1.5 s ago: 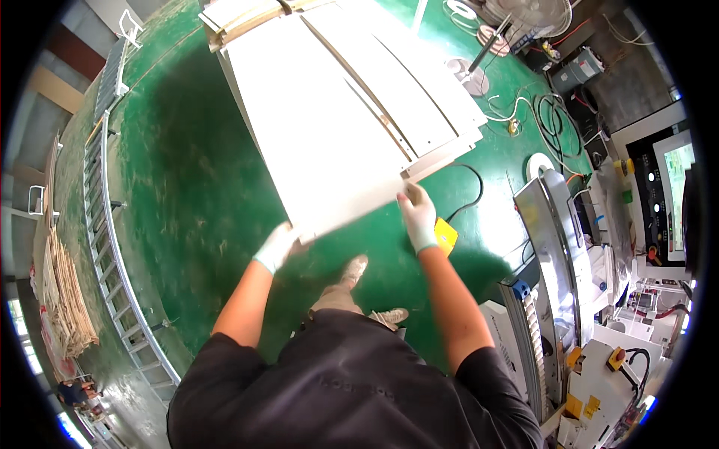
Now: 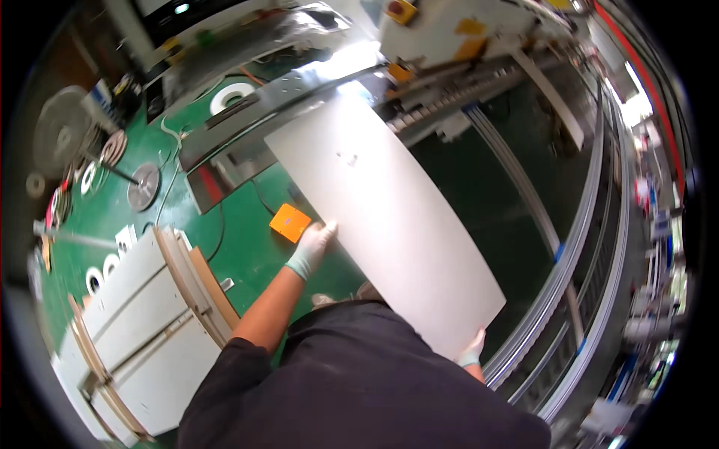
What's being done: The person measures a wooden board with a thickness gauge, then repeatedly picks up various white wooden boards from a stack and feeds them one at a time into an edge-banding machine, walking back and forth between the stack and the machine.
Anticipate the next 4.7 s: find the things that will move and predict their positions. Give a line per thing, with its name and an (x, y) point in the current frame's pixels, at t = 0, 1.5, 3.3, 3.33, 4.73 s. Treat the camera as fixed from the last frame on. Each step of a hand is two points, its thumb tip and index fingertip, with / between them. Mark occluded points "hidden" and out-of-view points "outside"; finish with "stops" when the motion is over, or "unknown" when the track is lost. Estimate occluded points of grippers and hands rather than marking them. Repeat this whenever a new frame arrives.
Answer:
wide plain white board: (388, 219) (475, 151) (567, 154) stops
white board with edge groove: (163, 376) (163, 376) (357, 302) (365, 297) (392, 177)
left hand: (336, 222)/(339, 225) (382, 144)/(387, 148) (306, 357)/(313, 343) (316, 349)/(321, 337) (300, 154)/(305, 163)
right hand: (482, 325)/(469, 317) (531, 223)/(531, 222) (462, 249)/(451, 259) (470, 255)/(459, 264) (487, 304)/(478, 306)

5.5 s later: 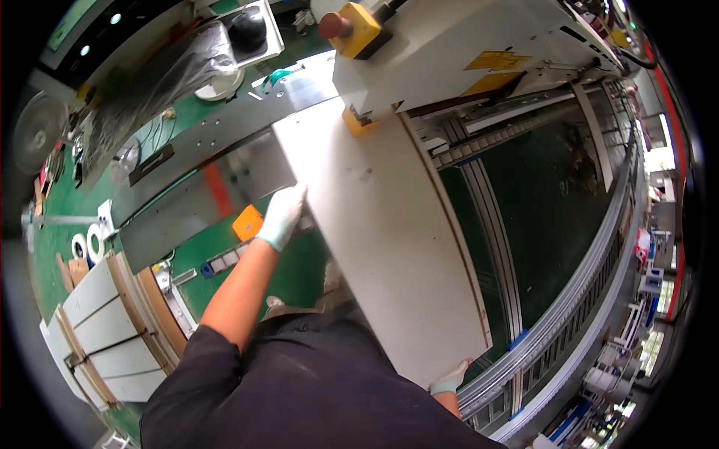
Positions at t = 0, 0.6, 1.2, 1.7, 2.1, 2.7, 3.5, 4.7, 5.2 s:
white board with edge groove: (388, 236) (480, 202) (588, 169) (588, 169) (588, 169) (588, 169) (588, 169) (588, 169) hidden
white board with center groove: (121, 368) (121, 368) (143, 396) (140, 411) (171, 406) (230, 416) (233, 375) (436, 222) (248, 442)
left hand: (305, 182)/(312, 197) (243, 271)/(227, 262) (186, 386)/(194, 385) (196, 387)/(204, 384) (250, 380)/(255, 372) (215, 385)/(223, 375) (218, 250)/(205, 237) (331, 179)/(326, 189) (178, 356)/(166, 358)
right hand: (470, 358)/(459, 352) (451, 268)/(456, 255) (189, 361)/(185, 351) (182, 379)/(175, 369) (224, 349)/(231, 340) (389, 332)/(381, 320) (390, 384)/(382, 375) (492, 329)/(487, 319) (283, 287)/(283, 275)

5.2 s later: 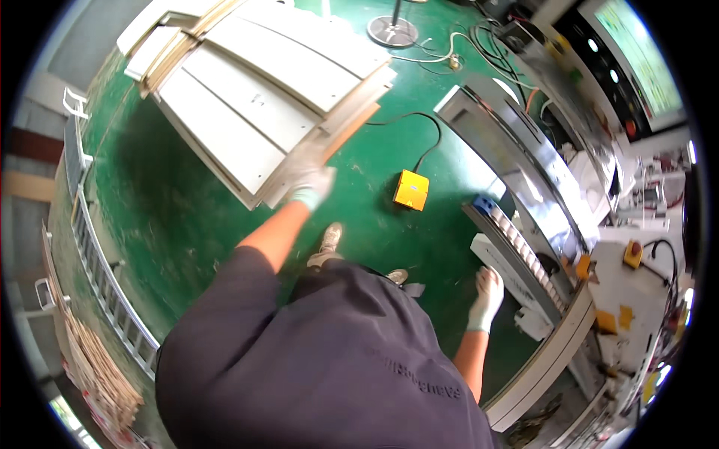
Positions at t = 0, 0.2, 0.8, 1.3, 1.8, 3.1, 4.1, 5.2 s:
white board with center groove: (230, 121) (227, 118) (229, 136) (298, 177) (433, 217) (505, 301) (572, 397) (572, 397)
white board with center groove: hidden hidden hidden (237, 104) (237, 104) (237, 104) (237, 104) (261, 189)
left hand: (322, 173)/(311, 156) (249, 181)/(231, 182) (269, 211)/(276, 210) (220, 181)/(237, 179) (384, 165)/(392, 172) (539, 231)/(527, 237) (279, 170)/(265, 166) (299, 256)/(302, 252)
right hand: (489, 272)/(486, 265) (373, 195)/(373, 186) (300, 197)/(306, 189) (398, 233)/(397, 238) (418, 361)/(412, 351) (438, 405)/(433, 395) (447, 221)/(443, 214) (337, 227)/(344, 228)

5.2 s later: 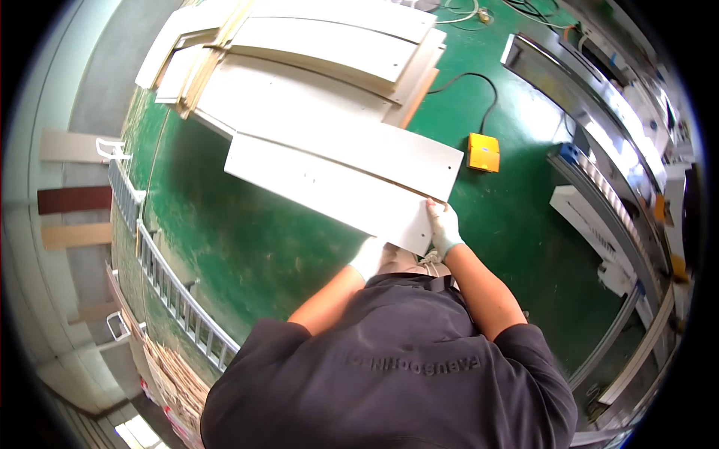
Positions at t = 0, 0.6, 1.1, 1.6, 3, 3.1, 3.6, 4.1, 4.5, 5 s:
white board with center groove: (343, 174) (514, 257) (591, 239) (633, 230) (651, 310) stops
white board with center groove: (331, 31) (331, 31) (331, 31) (331, 31) (331, 31) (331, 31) (331, 31) (334, 34) (322, 40) (398, 125)
left hand: (392, 238)/(393, 233) (432, 204)/(446, 207) (559, 183)/(546, 168) (585, 138)/(570, 140) (395, 145)/(370, 140) (339, 165)/(326, 174) (331, 183)/(338, 187) (340, 213)/(340, 217) (331, 247)/(334, 248) (327, 121)/(341, 123)
right hand: (427, 199)/(432, 200) (537, 337)/(533, 330) (500, 356)/(493, 346) (521, 358)/(513, 349) (615, 272)/(615, 268) (602, 237)/(600, 232) (405, 196)/(407, 194) (410, 58)/(423, 67) (404, 66)/(407, 71) (483, 227)/(477, 225)

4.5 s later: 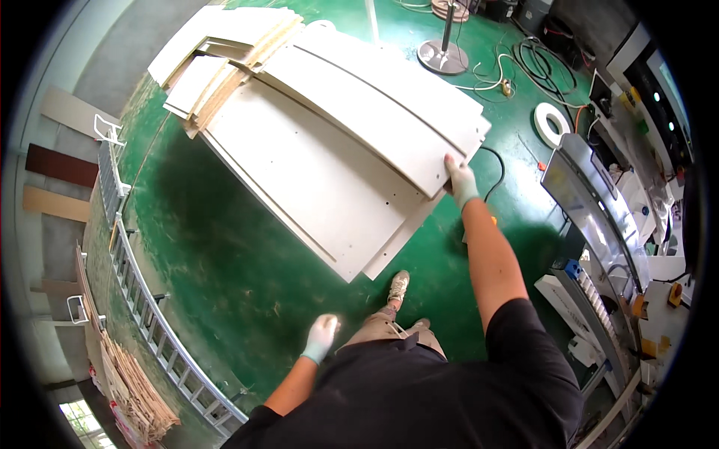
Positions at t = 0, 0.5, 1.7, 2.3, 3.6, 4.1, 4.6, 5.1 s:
white board with center groove: (376, 103) (443, 232) (606, 370) (632, 364) (651, 369) stops
white board with center groove: hidden (385, 87) (385, 87) (385, 87) (391, 96) (381, 98) (380, 86) (418, 143)
left hand: (334, 317)/(336, 317) (360, 195)/(370, 197) (583, 254)/(570, 253) (611, 287)/(601, 296) (419, 164)/(417, 178) (429, 169)/(420, 184) (421, 175)/(419, 188) (394, 207)/(402, 209)
right hand: (450, 154)/(448, 156) (482, 322)/(476, 319) (480, 430)/(478, 423) (501, 440)/(496, 435) (579, 280)/(584, 270) (601, 80)/(610, 87) (458, 124)/(469, 110) (448, 223)/(445, 223)

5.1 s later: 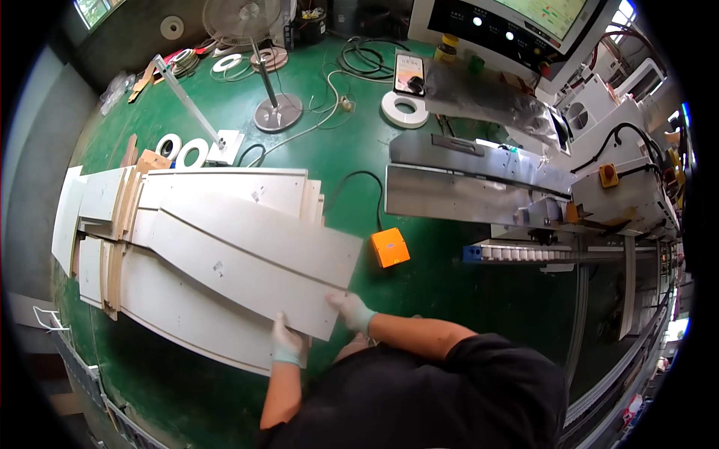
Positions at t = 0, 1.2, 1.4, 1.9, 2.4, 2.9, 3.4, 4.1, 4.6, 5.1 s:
white board with center groove: (256, 258) (504, 306) (525, 305) (561, 267) (598, 271) (597, 289) (584, 301) stops
white board with two grooves: (230, 189) (230, 189) (230, 189) (230, 189) (230, 189) (230, 189) (221, 226) (214, 229) (276, 271) (381, 334)
left hand: (279, 310)/(289, 303) (455, 315)/(451, 317) (464, 288)/(452, 294) (493, 226)/(480, 240) (540, 230)/(536, 242) (539, 260)/(534, 251) (251, 265)/(256, 269) (273, 269)/(278, 277) (315, 324)/(327, 324) (295, 330)/(312, 323)
right hand: (329, 294)/(330, 291) (468, 423)/(462, 418) (480, 417)/(471, 413) (504, 402)/(493, 404) (540, 388)/(530, 390) (574, 337)/(576, 333) (471, 284)/(466, 278) (296, 252)/(292, 229) (372, 299)/(377, 294) (471, 367)/(464, 368)

